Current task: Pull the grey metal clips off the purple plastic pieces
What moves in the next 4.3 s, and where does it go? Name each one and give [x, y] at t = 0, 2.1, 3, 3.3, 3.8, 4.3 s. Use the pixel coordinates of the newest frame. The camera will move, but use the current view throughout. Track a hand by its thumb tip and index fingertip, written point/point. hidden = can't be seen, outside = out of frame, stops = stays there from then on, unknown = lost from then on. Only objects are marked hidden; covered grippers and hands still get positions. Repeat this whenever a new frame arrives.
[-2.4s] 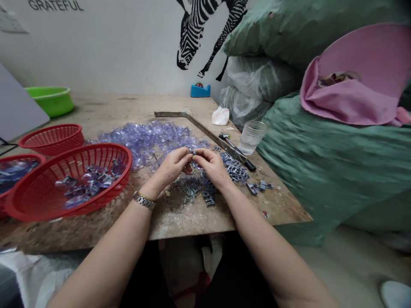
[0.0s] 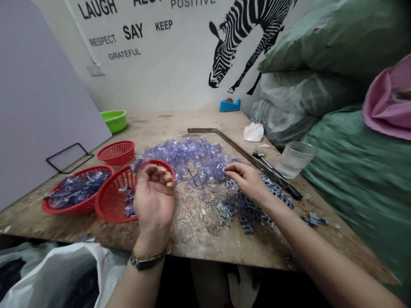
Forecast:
purple plastic piece with grey clip: [137, 164] [95, 237] hidden hidden hidden hidden
left hand: [140, 166]/[154, 168] [57, 231]/[65, 226] [28, 240]/[33, 238] [9, 238]/[10, 239] [47, 205]/[49, 200] [151, 203]/[159, 202]

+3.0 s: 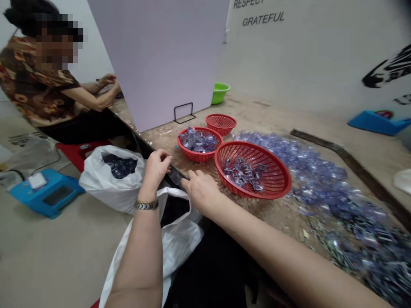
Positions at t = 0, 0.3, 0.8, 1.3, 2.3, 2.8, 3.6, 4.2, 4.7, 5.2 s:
purple plastic piece with grey clip: hidden hidden hidden hidden hidden hidden hidden hidden [354, 221] [377, 241]
left hand: [171, 158]/[171, 158] [170, 152]/[168, 152] [211, 146]/[207, 142] [307, 200]/[315, 204] [300, 216]/[316, 219] [301, 216]/[315, 221] [299, 216]/[312, 222] [300, 214]/[310, 220] [324, 223]/[326, 220] [380, 249]/[364, 251]
right hand: [189, 187]/[185, 187] [189, 186]/[186, 188] [234, 164]/[227, 166] [328, 165]/[315, 162] [327, 172]/[312, 171] [333, 181]/[314, 178] [304, 170]/[303, 169] [332, 168]/[332, 168] [359, 223]/[357, 224] [391, 245]/[376, 242]

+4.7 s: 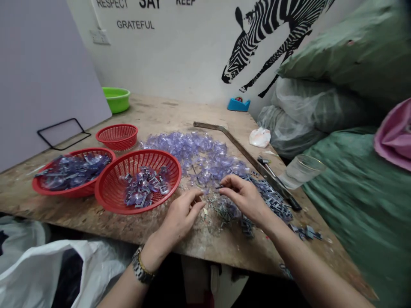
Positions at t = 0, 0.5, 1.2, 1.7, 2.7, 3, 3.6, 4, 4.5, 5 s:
purple plastic piece with grey clip: [218, 188] [226, 198] [242, 183] [233, 174] [231, 181] [231, 183] [228, 185] [228, 186] stops
left hand: [202, 201]/[205, 197] [228, 203]/[224, 209] [197, 177]/[198, 176] [192, 176]/[197, 178] [232, 177]/[226, 178] [230, 181]/[224, 182] [231, 185]/[223, 185] [231, 184]/[223, 184] [227, 179]/[219, 183] [225, 178]/[218, 182]
right hand: [220, 189]/[220, 189] [229, 198]/[226, 199] [242, 181]/[244, 187] [232, 176]/[235, 178] [235, 178]/[238, 181] [234, 180]/[236, 181] [231, 184]/[232, 186] stops

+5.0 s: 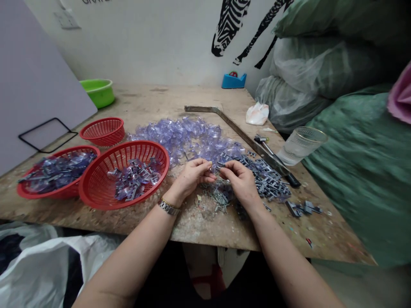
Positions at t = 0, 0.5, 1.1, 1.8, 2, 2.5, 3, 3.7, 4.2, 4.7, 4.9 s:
left hand: [215, 163]/[209, 168] [220, 166]/[213, 170] [219, 167]/[213, 171] [214, 163]/[208, 169] [214, 162]/[208, 169] [216, 163]/[210, 170] [215, 166]/[211, 173] [216, 169]/[211, 178] [216, 167]/[213, 175] stops
right hand: [221, 169]/[223, 172] [221, 168]/[223, 173] [223, 167]/[226, 171] [221, 168]/[223, 172] [220, 169]/[223, 173] [220, 169]/[223, 173] [221, 169]/[222, 173] [222, 170]/[223, 178] [220, 169]/[222, 169] [215, 173]/[216, 164] [216, 172]/[216, 165]

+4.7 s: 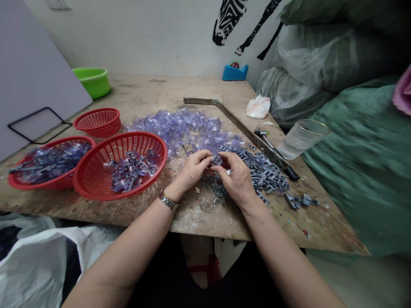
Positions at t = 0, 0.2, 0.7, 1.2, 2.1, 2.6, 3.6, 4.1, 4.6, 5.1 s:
purple plastic piece with grey clip: [216, 160] [217, 160] [217, 160] [218, 161] [218, 160] [219, 160] [228, 157] [144, 143] hidden hidden
right hand: [214, 165]/[215, 156] [215, 164]/[215, 157] [217, 164]/[216, 160] [218, 164]/[218, 163] [218, 163]/[222, 158] [221, 162]/[223, 160] [229, 155]/[229, 156] [151, 144]/[146, 143] [205, 151]/[199, 153] [232, 162]/[231, 164]

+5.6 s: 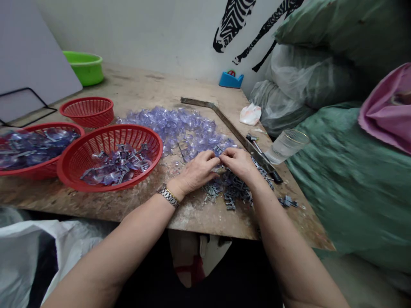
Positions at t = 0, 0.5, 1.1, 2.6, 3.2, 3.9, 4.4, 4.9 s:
purple plastic piece with grey clip: hidden hidden [206, 160] [213, 158] [212, 159] [211, 160] [211, 160] [216, 157]
left hand: [216, 171]/[218, 167] [210, 160]/[211, 163] [207, 154]/[206, 157] [213, 157]/[207, 157] [209, 155]/[204, 157] [210, 153]/[205, 156] [209, 154]/[206, 158] [217, 158]/[210, 161]
right hand: [220, 157]/[222, 164] [227, 162]/[224, 163] [225, 162]/[223, 162] [219, 159]/[213, 154] [219, 158]/[219, 162] stops

